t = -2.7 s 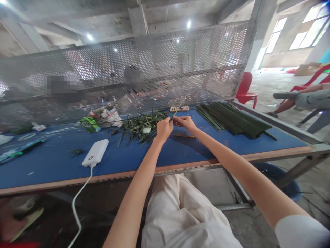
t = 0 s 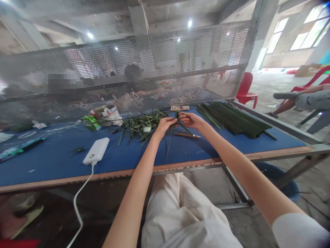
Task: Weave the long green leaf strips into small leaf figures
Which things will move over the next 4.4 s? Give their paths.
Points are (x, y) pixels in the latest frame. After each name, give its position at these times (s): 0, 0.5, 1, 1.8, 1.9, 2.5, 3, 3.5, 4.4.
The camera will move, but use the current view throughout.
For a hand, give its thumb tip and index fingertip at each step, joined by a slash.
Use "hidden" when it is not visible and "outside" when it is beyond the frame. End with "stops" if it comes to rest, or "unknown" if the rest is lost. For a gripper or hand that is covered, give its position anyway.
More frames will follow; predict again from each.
green leaf strip weaving: (177, 118) (178, 118) (176, 116) (173, 117) (172, 117) (171, 117) stops
left hand: (179, 119)/(178, 120) (179, 119)/(179, 118) (177, 117)/(177, 117) (174, 116)/(173, 118) (173, 115)/(173, 117) stops
right hand: (181, 113)/(184, 113) (177, 114)/(182, 119) (176, 114)/(176, 117) (175, 118)/(172, 116) (175, 118)/(172, 116) (174, 122)/(170, 118) (177, 122)/(171, 117) (174, 120)/(171, 117) (174, 121)/(170, 117)

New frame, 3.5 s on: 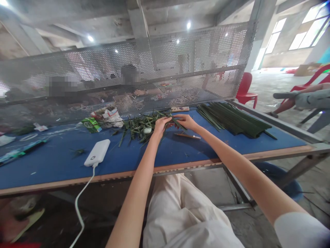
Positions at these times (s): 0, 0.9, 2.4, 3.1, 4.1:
right hand: (174, 122)/(171, 118) (174, 123)/(170, 118) (173, 120)/(175, 117) (172, 120)/(176, 128) (174, 120)/(176, 121)

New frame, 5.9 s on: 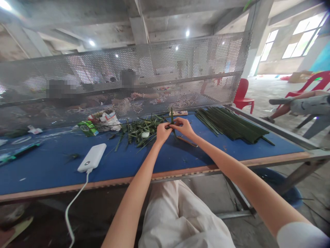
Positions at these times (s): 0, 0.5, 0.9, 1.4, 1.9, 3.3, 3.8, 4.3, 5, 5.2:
right hand: (170, 125)/(172, 123) (172, 123)/(174, 125) (173, 124)/(173, 125) (173, 123)/(173, 124) (173, 123)/(173, 123) (173, 122)/(176, 128) (179, 120)/(177, 119) (174, 120)/(174, 121) stops

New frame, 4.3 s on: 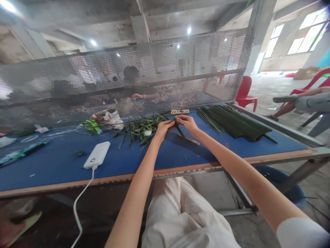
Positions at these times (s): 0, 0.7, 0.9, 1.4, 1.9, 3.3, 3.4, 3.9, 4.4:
green leaf strip weaving: (176, 122) (175, 122) (175, 121) (173, 123) (170, 123) (165, 124) (165, 124) (175, 124) (176, 122)
left hand: (177, 121)/(177, 122) (176, 120)/(176, 121) (177, 119)/(176, 120) (172, 119)/(173, 121) (167, 117)/(168, 118) (164, 117)/(164, 117) (164, 117)/(164, 117) (176, 122)/(175, 122) (176, 121)/(176, 121)
right hand: (176, 118)/(175, 119) (174, 120)/(173, 120) (175, 119)/(174, 119) (183, 113)/(182, 111) (176, 116)/(175, 123) (163, 137)/(167, 142) (166, 133)/(169, 140) (180, 118)/(177, 116) (175, 119)/(174, 121)

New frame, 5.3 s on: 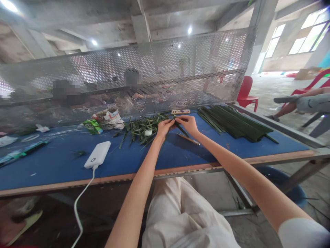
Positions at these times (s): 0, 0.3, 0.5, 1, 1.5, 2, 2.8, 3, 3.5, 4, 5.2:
right hand: (176, 119)/(175, 119) (175, 119)/(174, 121) (176, 118)/(175, 119) (178, 118)/(177, 119) (176, 120)/(174, 116) (174, 123)/(172, 115) (173, 123)/(175, 125) (173, 123)/(176, 126) (174, 124)/(176, 127) (174, 125)/(178, 129) (175, 123)/(174, 124)

